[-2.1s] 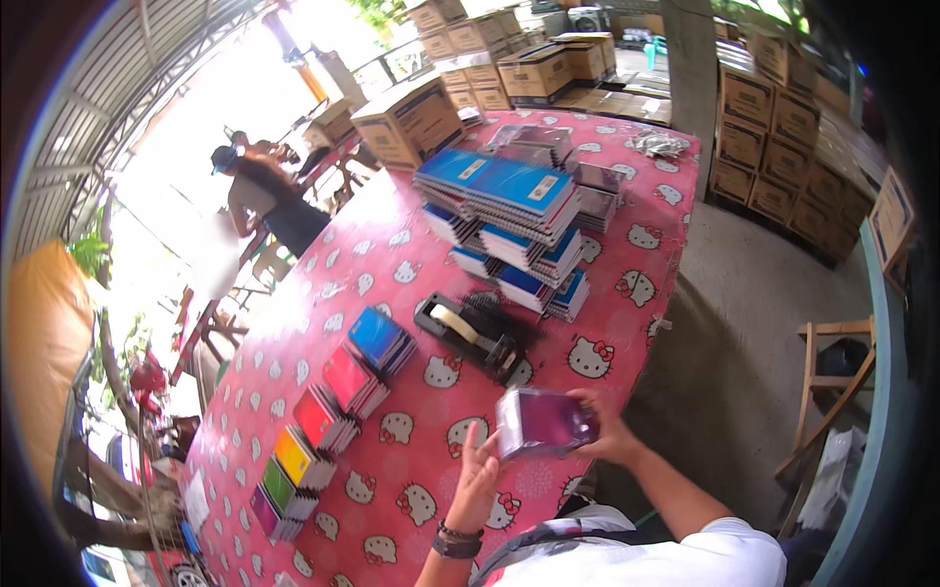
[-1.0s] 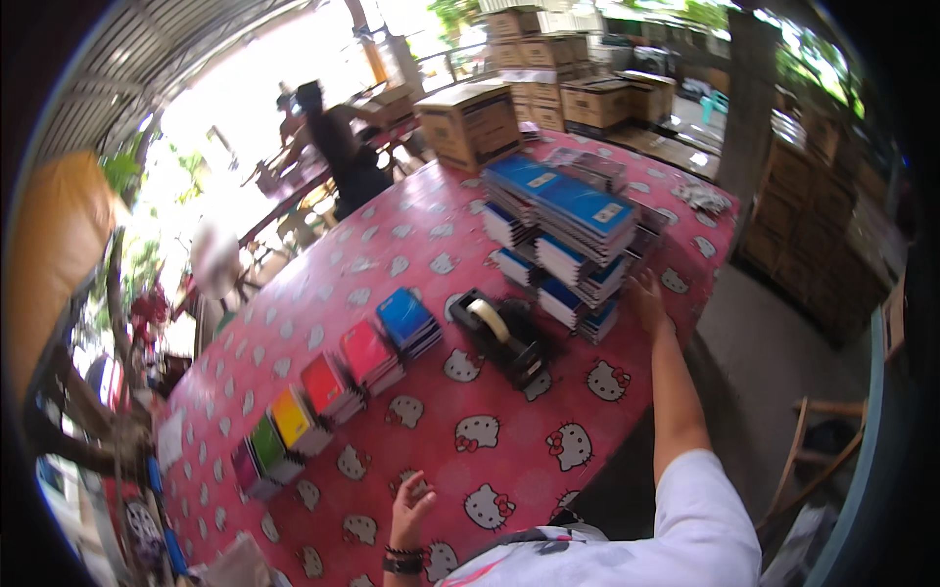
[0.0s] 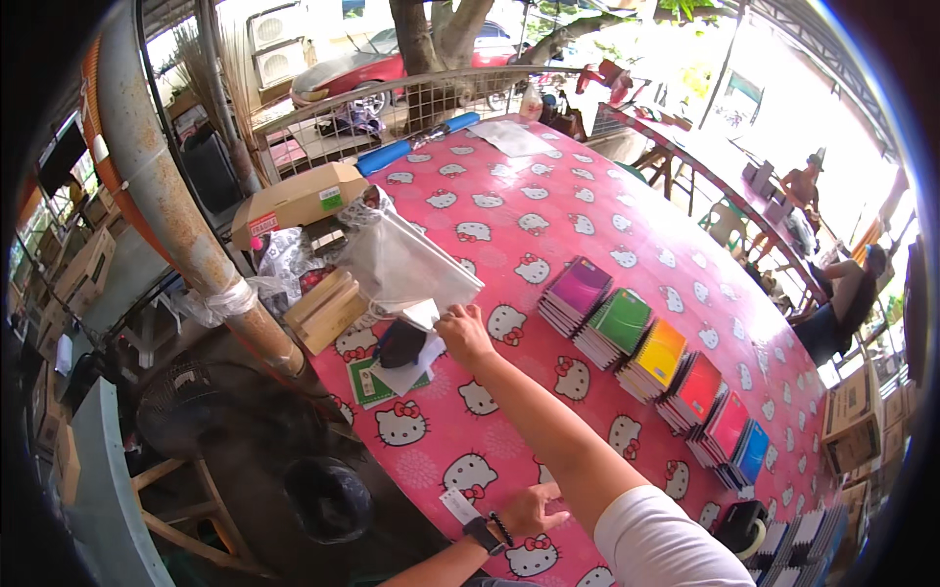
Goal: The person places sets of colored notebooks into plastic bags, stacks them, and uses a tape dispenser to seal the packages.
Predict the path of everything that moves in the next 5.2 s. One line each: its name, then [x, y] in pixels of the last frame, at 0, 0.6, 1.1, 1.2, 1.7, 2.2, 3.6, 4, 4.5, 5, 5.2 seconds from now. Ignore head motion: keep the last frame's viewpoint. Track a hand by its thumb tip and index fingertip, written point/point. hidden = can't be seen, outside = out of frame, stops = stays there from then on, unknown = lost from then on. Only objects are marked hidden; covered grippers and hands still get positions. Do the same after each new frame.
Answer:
stack of clear plastic bags: [408, 267] [561, 359] [579, 448] [576, 449] [608, 496] [609, 497] [580, 488] stops
purple spiral notebook: [579, 285] [579, 285] [579, 285] [579, 285] [579, 285] [579, 285] [579, 285] [579, 285] [581, 288] [580, 502] [571, 503]
left hand: [566, 513]/[572, 494] [482, 394]/[467, 385] [490, 429]/[485, 419] [471, 422]/[471, 418] [597, 525]/[598, 519] [572, 540]/[595, 502] [569, 495]/[585, 465] [580, 495]/[585, 452] [519, 480]/[508, 436] [582, 486]/[577, 481] [573, 487]/[565, 481]
right hand: [444, 324]/[439, 316] [622, 434]/[617, 436] [612, 499]/[630, 490] [607, 503]/[627, 488] [631, 537]/[637, 529] [657, 528]/[645, 526] [554, 520]/[585, 484] [583, 362]/[586, 341] [579, 277]/[578, 263] [587, 349]/[595, 327] [585, 326]/[581, 304]

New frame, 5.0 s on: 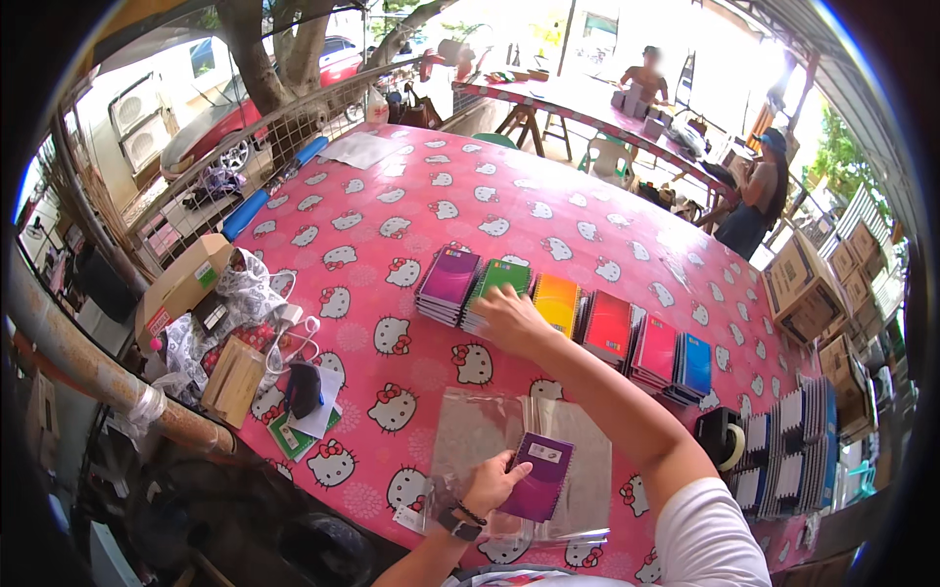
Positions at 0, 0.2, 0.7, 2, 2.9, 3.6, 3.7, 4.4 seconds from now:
purple spiral notebook: [538, 477] [532, 478] [535, 478] [507, 454] [514, 454] [519, 454] [521, 445] hidden
green spiral notebook: [502, 286] [511, 284] [511, 288] [532, 480] [530, 481] [529, 471] [518, 476] [514, 455]
yellow spiral notebooks: [555, 302] [555, 302] [555, 302] [526, 311] [584, 467] [558, 489] [551, 485] [527, 478]
left hand: [528, 463]/[525, 459] [523, 466]/[516, 462] [527, 467]/[526, 461] [521, 474]/[512, 463] [524, 460]/[515, 458] [532, 469]/[518, 434] [534, 473]/[524, 441] [517, 478]/[495, 449]
right hand: [478, 334]/[479, 309] [474, 311]/[463, 291] [486, 298]/[478, 277] [534, 332]/[536, 311] [600, 450]/[585, 432] [580, 478]/[562, 460] [573, 476]/[556, 457] [611, 347]/[624, 341]

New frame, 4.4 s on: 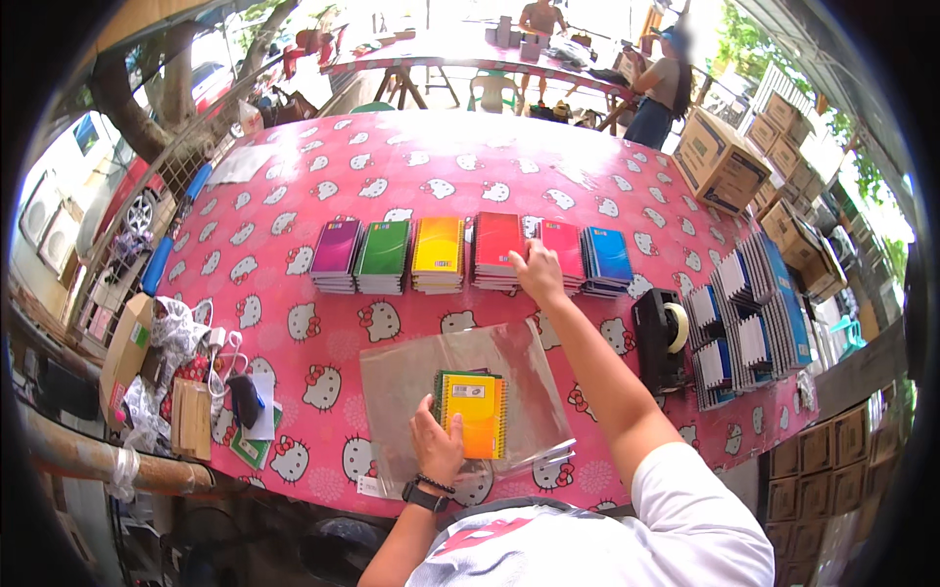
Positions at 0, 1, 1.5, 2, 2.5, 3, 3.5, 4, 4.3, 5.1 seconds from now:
green spiral notebook: [441, 396] [444, 381] [443, 376] [441, 381] [442, 382] [444, 382] hidden hidden hidden hidden
yellow spiral notebooks: [472, 415] [447, 399] hidden hidden hidden hidden hidden hidden hidden hidden
red spiral notebooks: [499, 239] [486, 414] [474, 417] [475, 425] [472, 422] [463, 423] [460, 435] hidden hidden hidden
pink spiral notebook: [562, 248] [562, 248] [560, 247] [526, 358] [526, 394] [497, 420] [455, 407] hidden hidden hidden
blue spiral notebook: [608, 254] [608, 254] [608, 254] [608, 254] [608, 254] [607, 253] [484, 403] [492, 427] [488, 435] [462, 446]
left hand: [458, 418]/[426, 396] [476, 415]/[427, 390] [468, 411]/[442, 397] [441, 400]/[443, 388] [437, 405]/[441, 391] [479, 420]/[430, 390] [441, 394]/[452, 387] [482, 432]/[464, 387] [492, 439]/[456, 380] [472, 453]/[472, 426]
right hand: [508, 262]/[522, 252] [503, 410]/[518, 389] [554, 282]/[558, 260] [560, 345]/[567, 331] [532, 375]/[521, 363] [621, 265]/[632, 267] [483, 436]/[501, 400] [500, 422]/[496, 378] [494, 440]/[496, 378] [474, 450]/[480, 400]

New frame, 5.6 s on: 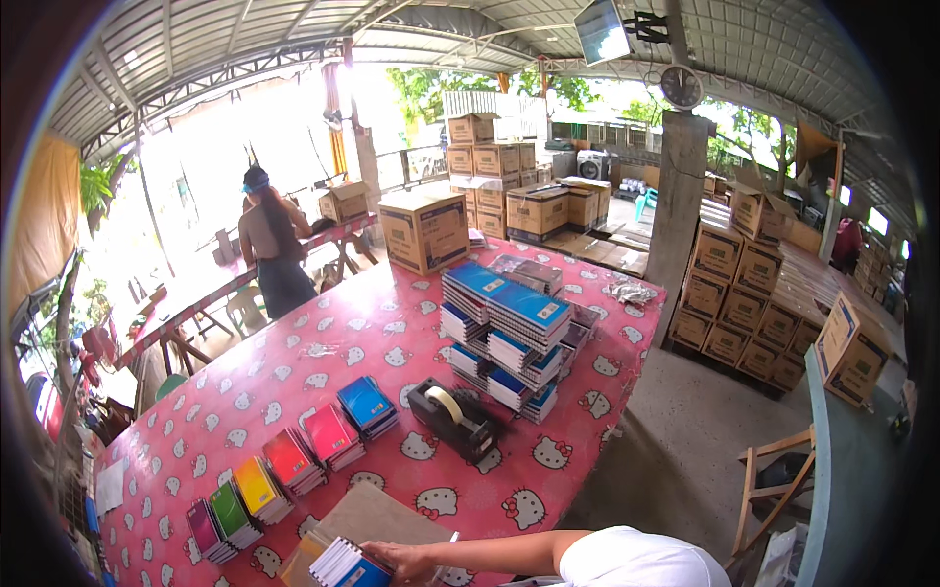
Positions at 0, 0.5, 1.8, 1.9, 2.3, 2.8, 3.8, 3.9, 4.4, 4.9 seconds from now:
blue spiral notebook: [363, 574] [386, 580] [358, 565] [358, 564] [364, 560] [364, 562] [356, 557] [359, 558] [366, 558] [368, 561]
single clear plastic wrapper: hidden hidden hidden hidden hidden [373, 565] [385, 575] [384, 574] [358, 545] [371, 560]
left hand: [391, 572]/[376, 562] [397, 571]/[379, 562] [358, 576]/[351, 585] [359, 578]/[357, 583] outside/[349, 581] outside/[354, 582] [375, 557]/[330, 561] [379, 561]/[328, 564] [383, 563]/[335, 567] [384, 571]/[340, 571]
right hand: [391, 586]/[352, 550] [396, 578]/[370, 547] [383, 561]/[387, 548] [382, 560]/[388, 548] [401, 522]/[397, 506] [406, 511]/[408, 511] outside/[387, 586] outside/[388, 585] [328, 511]/[323, 497] [382, 557]/[372, 536]

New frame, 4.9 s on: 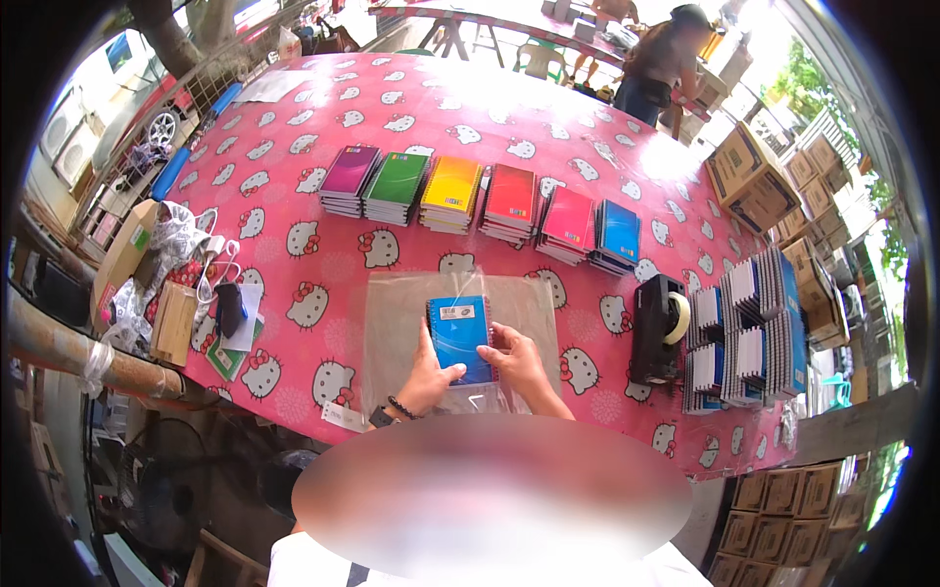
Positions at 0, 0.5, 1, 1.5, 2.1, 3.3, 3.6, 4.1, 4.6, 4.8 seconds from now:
left hand: [466, 364]/[426, 321] [462, 340]/[432, 316] [460, 339]/[436, 315] [462, 334]/[440, 317] [382, 344]/[370, 322] [399, 324]/[387, 302] [386, 329]/[377, 310] [458, 354]/[454, 313] [446, 356]/[453, 318] [450, 360]/[454, 315]
right hand: [478, 351]/[488, 325] [466, 381]/[502, 327] [498, 358]/[497, 332] [472, 344]/[478, 309] [465, 342]/[468, 309] [441, 332]/[460, 338] [449, 331]/[471, 343] [458, 332]/[470, 343] [474, 389]/[465, 341] [471, 388]/[483, 313]

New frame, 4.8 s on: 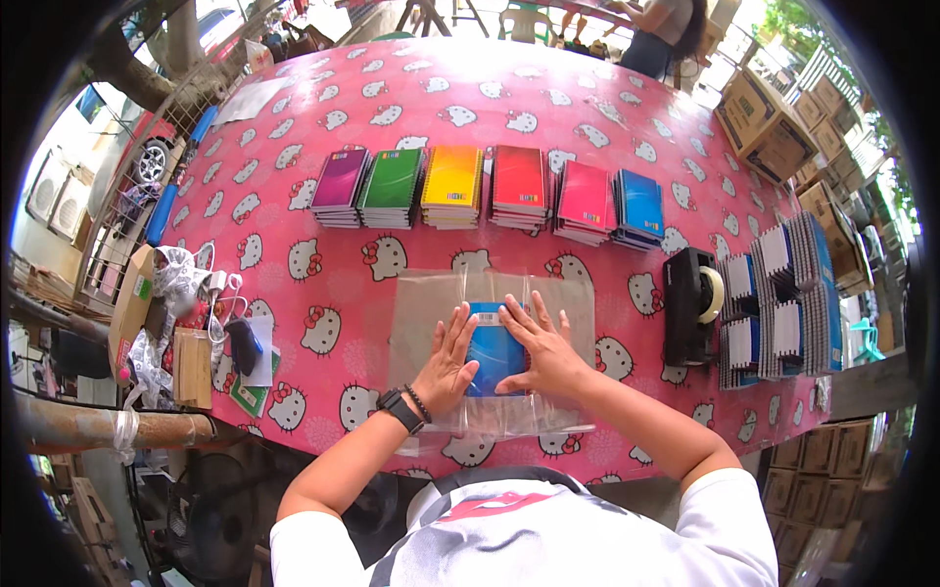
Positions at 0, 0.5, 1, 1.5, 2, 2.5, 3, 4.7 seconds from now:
blue spiral notebook: [495, 349] [495, 341] [499, 347] [499, 350] [504, 350] [501, 351] [506, 377] [500, 384]
left hand: [476, 367]/[474, 319] [496, 371]/[498, 320] [503, 372]/[503, 322] [508, 375]/[503, 324] [510, 369]/[503, 317] [466, 383]/[459, 336] [514, 387]/[483, 321] [481, 409]/[511, 375]
right hand: [501, 393]/[505, 312] [480, 386]/[504, 299] [708, 330]/[705, 339] [668, 365]/[665, 367] [515, 357]/[548, 346] [547, 385]/[542, 344] [525, 382]/[544, 320] [723, 346]/[723, 346]

